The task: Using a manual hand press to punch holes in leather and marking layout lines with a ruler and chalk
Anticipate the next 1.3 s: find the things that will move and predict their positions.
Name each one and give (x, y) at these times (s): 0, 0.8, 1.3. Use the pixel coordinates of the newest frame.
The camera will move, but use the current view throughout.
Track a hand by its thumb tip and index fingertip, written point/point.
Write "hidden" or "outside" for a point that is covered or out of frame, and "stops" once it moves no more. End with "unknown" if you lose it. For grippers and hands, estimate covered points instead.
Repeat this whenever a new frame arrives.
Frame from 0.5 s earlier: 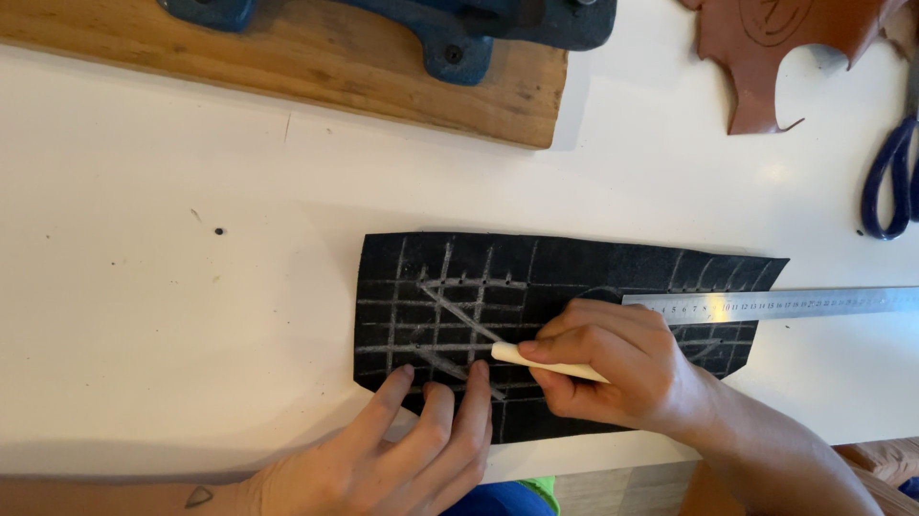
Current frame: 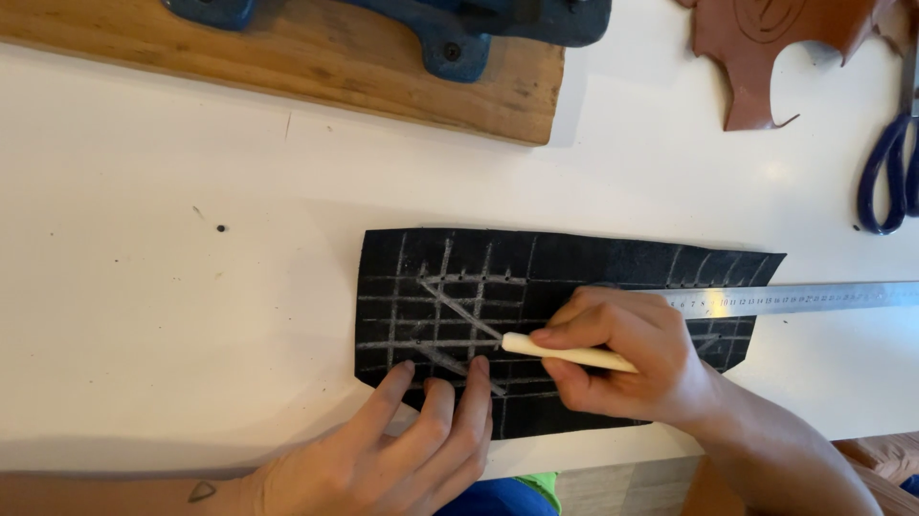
white chalk stick: (569, 353) (551, 317) (537, 356)
left hand: (475, 439)/(484, 393) (468, 418)/(479, 383) (476, 421)/(488, 393)
right hand: (542, 357)/(545, 335) (528, 324)/(528, 296) (514, 352)/(516, 337)

